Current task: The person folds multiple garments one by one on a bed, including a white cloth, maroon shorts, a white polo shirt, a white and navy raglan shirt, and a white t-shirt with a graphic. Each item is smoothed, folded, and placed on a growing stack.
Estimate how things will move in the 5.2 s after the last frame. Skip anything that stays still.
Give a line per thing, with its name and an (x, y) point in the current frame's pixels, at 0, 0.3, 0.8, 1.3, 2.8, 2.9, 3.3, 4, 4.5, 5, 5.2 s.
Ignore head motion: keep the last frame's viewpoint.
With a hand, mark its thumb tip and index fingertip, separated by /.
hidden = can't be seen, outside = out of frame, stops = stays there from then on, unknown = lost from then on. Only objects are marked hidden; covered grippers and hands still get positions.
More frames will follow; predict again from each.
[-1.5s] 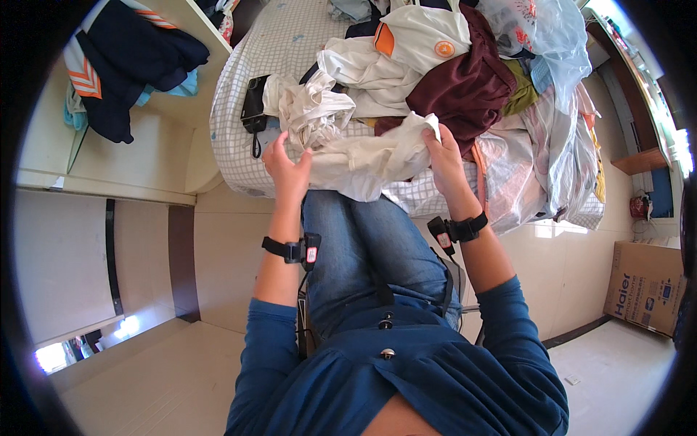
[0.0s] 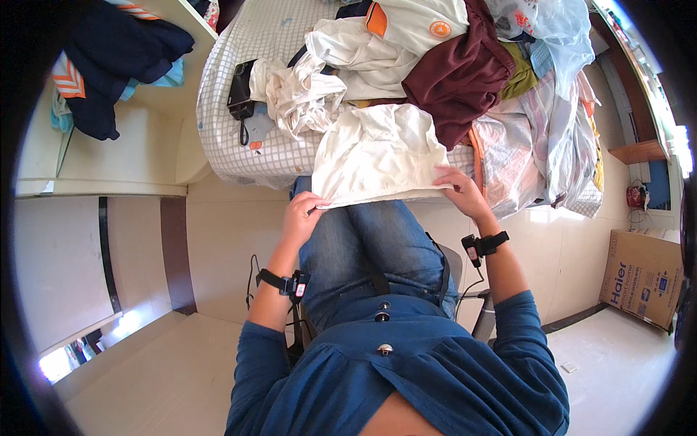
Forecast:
white underwear: (377, 156) (378, 152) (371, 133) (372, 132) (273, 117) (263, 127) stops
white underwear: (305, 98) (305, 98) (305, 98) (305, 98) (399, 93) (402, 101) (392, 180) (397, 119) (391, 128) (390, 133) (420, 128)
left hand: (325, 210)/(327, 203) (312, 188)/(314, 177) (347, 163)/(348, 140) (339, 150)/(357, 142) (260, 128)/(248, 119) (274, 118)/(269, 103) (359, 112)/(378, 143) (309, 119)/(316, 115) (292, 125)/(298, 119) (301, 136)/(312, 123) (364, 209)/(376, 197)
right hand: (442, 193)/(434, 180) (441, 179)/(441, 167) (388, 163)/(379, 136) (372, 161)/(367, 126) (418, 72)/(396, 61) (415, 84)/(390, 74) (479, 104)/(452, 89) (485, 97)/(479, 86) (482, 103)/(480, 92) (487, 82)/(478, 68) (481, 73)/(474, 58)

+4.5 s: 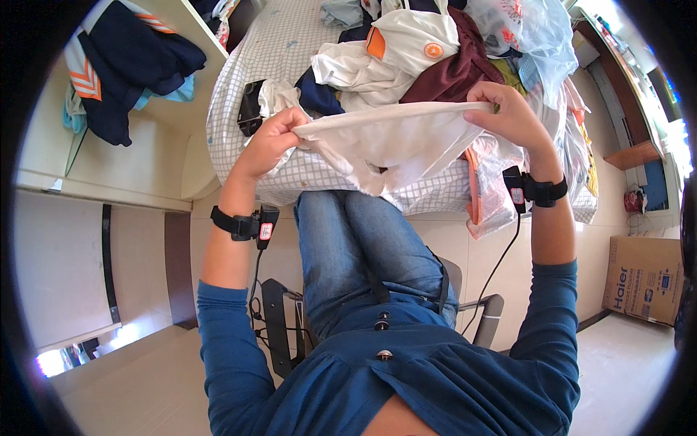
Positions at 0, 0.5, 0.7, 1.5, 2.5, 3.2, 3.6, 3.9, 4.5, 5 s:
white underwear: (390, 140) (389, 144) (415, 139) (408, 170) (354, 173) (392, 182) (416, 185) (395, 176) (380, 169) (373, 122)
left hand: (300, 139)/(306, 133) (308, 148)/(319, 137) (366, 217)/(377, 205) (366, 169)/(380, 161) (304, 170)/(306, 147) (333, 184)/(350, 157) (372, 161)/(390, 158) (332, 155)/(348, 153) (281, 144)/(276, 156) (260, 117)/(268, 118)
right hand: (471, 115)/(469, 106) (475, 96)/(465, 84) (469, 88)/(462, 75) (464, 119)/(455, 105) (421, 154)/(422, 149) (393, 136)/(404, 157) (414, 140)/(436, 152) (457, 116)/(456, 129) (461, 116)/(468, 122) (480, 124)/(478, 117)

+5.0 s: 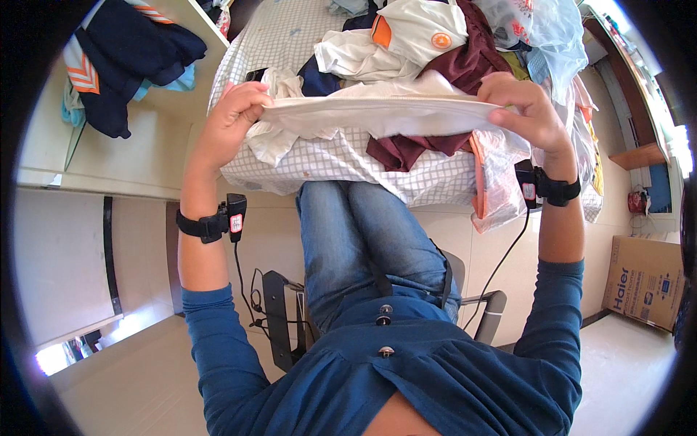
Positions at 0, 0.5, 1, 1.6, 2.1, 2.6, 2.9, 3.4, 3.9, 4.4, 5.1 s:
white underwear: (379, 112) (376, 155) (378, 140) (374, 135) (374, 131) (336, 136) (326, 150) (279, 130) (277, 133) (272, 123) (272, 123)
left hand: (261, 106)/(269, 107) (278, 123)/(277, 115) (302, 194)/(299, 186) (308, 130)/(304, 111) (354, 180)/(353, 159) (315, 152)/(314, 151) (316, 159)/(321, 155) (265, 148)/(266, 142) (262, 157)/(244, 160) (379, 126)/(382, 119) (309, 150)/(300, 151)
right hand: (491, 118)/(488, 110) (477, 102)/(474, 93) (472, 169)/(469, 161) (443, 115)/(449, 106) (435, 131)/(440, 132) (363, 139)/(380, 131) (347, 150)/(348, 141) (326, 130)/(333, 108) (435, 132)/(429, 132) (405, 137)/(404, 132) (466, 115)/(466, 115)

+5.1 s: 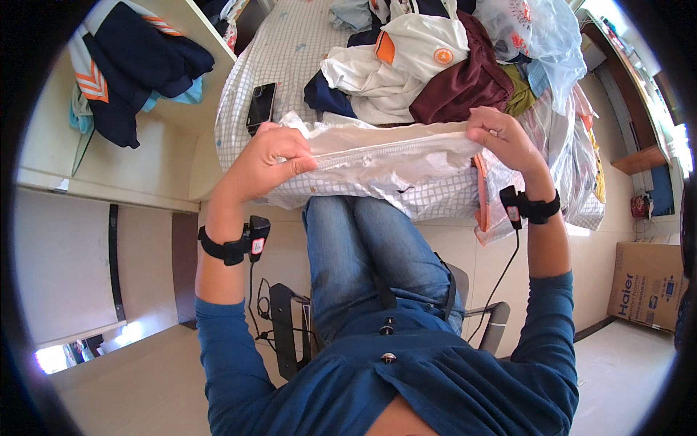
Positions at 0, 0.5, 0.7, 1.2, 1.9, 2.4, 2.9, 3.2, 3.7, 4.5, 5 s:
white underwear: (387, 158) (456, 190) (465, 187) (423, 176) (386, 185) (352, 172) (372, 123) (378, 176) (365, 161) (285, 146) (287, 155)
white underwear: (337, 131) (337, 131) (337, 131) (337, 131) (337, 131) (337, 131) (337, 131) (337, 131) (337, 131) (369, 146) (402, 156)
left hand: (317, 167)/(307, 168) (331, 178)/(334, 166) (414, 189)/(420, 153) (346, 176)/(343, 174) (314, 152)/(308, 146) (332, 144)/(299, 108) (359, 161)/(361, 137) (372, 207)/(377, 188) (359, 162)/(340, 159) (292, 158)/(284, 140) (390, 161)/(383, 145)
right hand: (467, 131)/(467, 131) (456, 152)/(442, 140) (465, 151)/(451, 150) (493, 138)/(495, 127) (449, 118)/(455, 115) (371, 142)/(367, 127) (422, 152)/(414, 136) (415, 200)/(407, 184) (370, 183)/(368, 161) (419, 168)/(412, 154) (410, 135)/(413, 134)

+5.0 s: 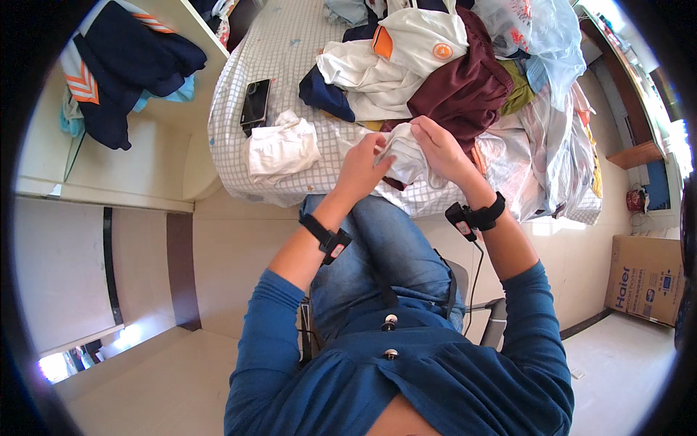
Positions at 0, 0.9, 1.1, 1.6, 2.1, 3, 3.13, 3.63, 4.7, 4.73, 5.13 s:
white underwear: (401, 153) (398, 142) (406, 162) (390, 165) (391, 169) (375, 204) (364, 212) (289, 140) hidden hidden hidden
stack of folded white underwear: hidden hidden hidden hidden hidden hidden hidden hidden (256, 36) (255, 32) (268, 62)
left hand: (389, 158)/(382, 141) (274, 125)/(275, 119) (268, 145)/(264, 138) (307, 125)/(306, 122) (334, 206)/(330, 200) (393, 210)/(386, 192) (371, 199)/(374, 193) (266, 146)/(263, 148) (242, 54)/(252, 52) (240, 46)/(250, 43) (256, 71)/(255, 78)
right hand: (410, 132)/(413, 130) (497, 114)/(489, 93) (504, 125)/(492, 103) (457, 105)/(451, 99) (451, 187)/(451, 177) (384, 204)/(380, 184) (383, 202)/(365, 165) (385, 175)/(378, 167) (370, 184)/(367, 183) (370, 184)/(367, 184) (386, 162)/(383, 155)

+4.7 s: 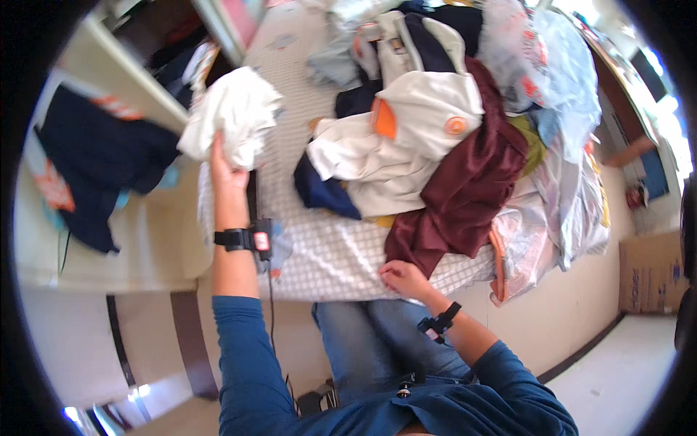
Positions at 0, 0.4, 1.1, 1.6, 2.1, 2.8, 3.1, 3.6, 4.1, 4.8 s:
stack of folded white underwear: (232, 114) (254, 137) (256, 143) stops
maroon shorts: (468, 183) (468, 183) (444, 229) (431, 278) (303, 405) (414, 298) (437, 323) (437, 323) (412, 293) (418, 322)
left hand: (217, 133)/(229, 124) (242, 148)/(242, 154) (326, 273)/(338, 254) (361, 307)/(393, 291) (319, 385)/(331, 367) (341, 295)/(336, 284) (392, 371)/(382, 351) (399, 375)/(386, 353) (357, 315)/(351, 294) (382, 287)/(383, 261)
right hand: (383, 276)/(380, 275) (401, 261)/(397, 253) (386, 317)/(368, 304) (425, 268)/(426, 249) (413, 407)/(389, 401) (454, 283)/(455, 263) (429, 332)/(421, 317) (429, 344)/(423, 334) (443, 272)/(451, 247) (433, 298)/(423, 255)

